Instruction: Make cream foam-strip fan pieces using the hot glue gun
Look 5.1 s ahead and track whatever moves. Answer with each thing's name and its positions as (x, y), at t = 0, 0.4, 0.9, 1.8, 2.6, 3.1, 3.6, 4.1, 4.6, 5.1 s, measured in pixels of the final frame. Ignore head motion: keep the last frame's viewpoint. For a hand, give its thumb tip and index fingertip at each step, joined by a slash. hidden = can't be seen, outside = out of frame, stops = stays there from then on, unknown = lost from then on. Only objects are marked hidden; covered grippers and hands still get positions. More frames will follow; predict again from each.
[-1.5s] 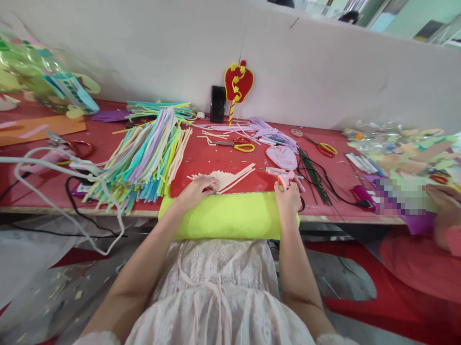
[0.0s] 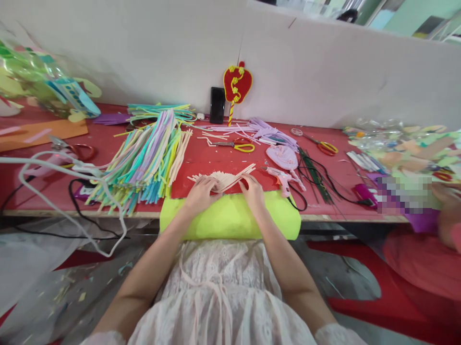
right hand: (243, 182)/(240, 175) (240, 182)/(239, 176) (240, 182)/(238, 176) (232, 196)/(228, 188) (229, 196)/(226, 189) (226, 199)/(221, 191) (241, 186)/(235, 180) (240, 179)/(237, 177) stops

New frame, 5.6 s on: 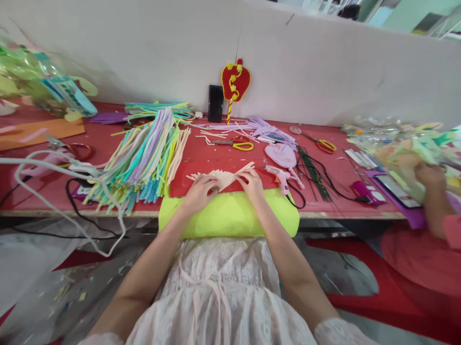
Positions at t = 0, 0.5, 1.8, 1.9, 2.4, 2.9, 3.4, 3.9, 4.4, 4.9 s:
right hand: (238, 177)/(236, 175) (238, 177)/(236, 174) (244, 175)/(238, 174) (244, 175)/(239, 173) (245, 177)/(241, 172) (228, 200)/(225, 189) stops

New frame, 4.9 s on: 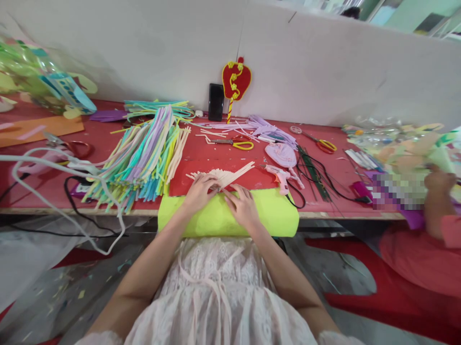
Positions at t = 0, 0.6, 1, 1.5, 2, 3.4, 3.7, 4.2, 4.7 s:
cream foam-strip fan piece: (223, 177) (223, 178) (223, 178) (223, 178) (223, 178) (220, 177) (217, 161) (219, 177) (224, 177)
left hand: (217, 189)/(221, 187) (218, 189)/(221, 187) (218, 189)/(221, 187) (218, 189)/(221, 187) (215, 188)/(220, 185) (216, 174)/(211, 172) (215, 161)/(209, 161) (212, 178)/(210, 178) (217, 181)/(220, 171)
right hand: (228, 200)/(223, 190) (228, 199)/(223, 190) (228, 199)/(223, 189) (228, 200)/(223, 190) (235, 198)/(230, 192) (239, 194)/(234, 192) (242, 188)/(237, 188) (273, 179)/(270, 178) (285, 180)/(285, 178)

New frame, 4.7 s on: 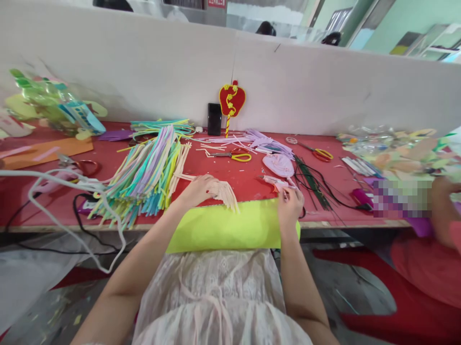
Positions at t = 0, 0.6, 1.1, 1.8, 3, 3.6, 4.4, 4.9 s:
pink hot glue gun with orange trigger: (278, 184) (278, 183) (278, 184) (278, 185) (236, 177) (245, 178) (235, 182) (234, 183)
left hand: (216, 194)/(219, 184) (218, 191)/(219, 176) (197, 175)/(199, 175) (187, 202)/(185, 200) (220, 197)/(216, 186) (218, 199)/(221, 189) stops
right hand: (282, 191)/(282, 189) (283, 191)/(285, 192) (283, 191)/(285, 192) (281, 191)/(286, 192) (241, 184)/(240, 183) (241, 187)/(250, 182) (238, 189)/(239, 190) (238, 189)/(238, 192)

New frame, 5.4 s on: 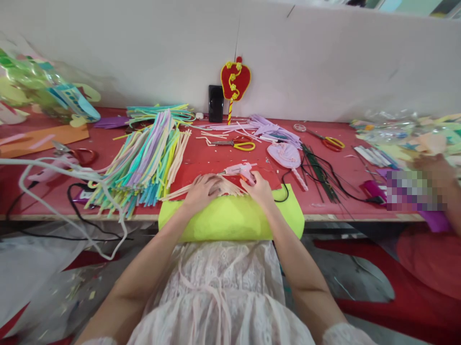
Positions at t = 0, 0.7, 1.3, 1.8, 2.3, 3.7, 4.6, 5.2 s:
cream foam-strip fan piece: (225, 187) (221, 185) (217, 181) (221, 169) (225, 172) (223, 170) (221, 168) (219, 167)
pink hot glue gun with orange trigger: (243, 171) (250, 168) (264, 164) (261, 162) (260, 164) (261, 163) (266, 163) (269, 162)
left hand: (218, 190)/(222, 181) (216, 183)/(213, 172) (212, 181)/(209, 176) (216, 172)/(215, 170) (217, 175)/(217, 174) (213, 172)/(215, 171) (210, 171)/(211, 169) (207, 170)/(207, 167)
right hand: (242, 180)/(248, 174) (249, 178)/(256, 171) (259, 174)/(268, 169) (256, 176)/(269, 166) (256, 177)/(268, 167) (259, 178)/(270, 168) (263, 178)/(274, 168) (266, 176)/(277, 167)

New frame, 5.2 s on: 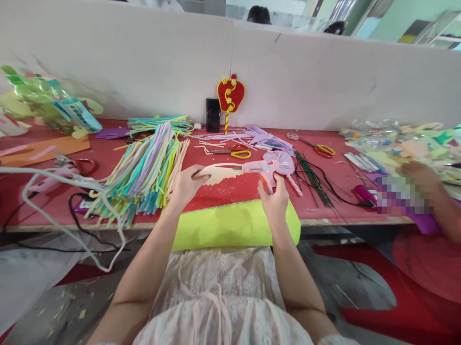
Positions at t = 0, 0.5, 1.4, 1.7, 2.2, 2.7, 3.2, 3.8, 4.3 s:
cream foam-strip fan piece: (218, 174) (216, 172) (214, 172) (213, 172) (211, 167) (214, 175) (217, 179) stops
pink hot glue gun with orange trigger: (264, 170) (267, 168) (271, 169) (271, 169) (280, 167) (276, 172) (283, 177) stops
right hand: (261, 183)/(271, 174) (264, 183)/(275, 173) (268, 183)/(279, 174) (268, 183)/(279, 174) (278, 176)/(288, 174) (274, 172)/(281, 171) (248, 169)/(240, 171) (237, 174)/(233, 173) (237, 175)/(232, 172)

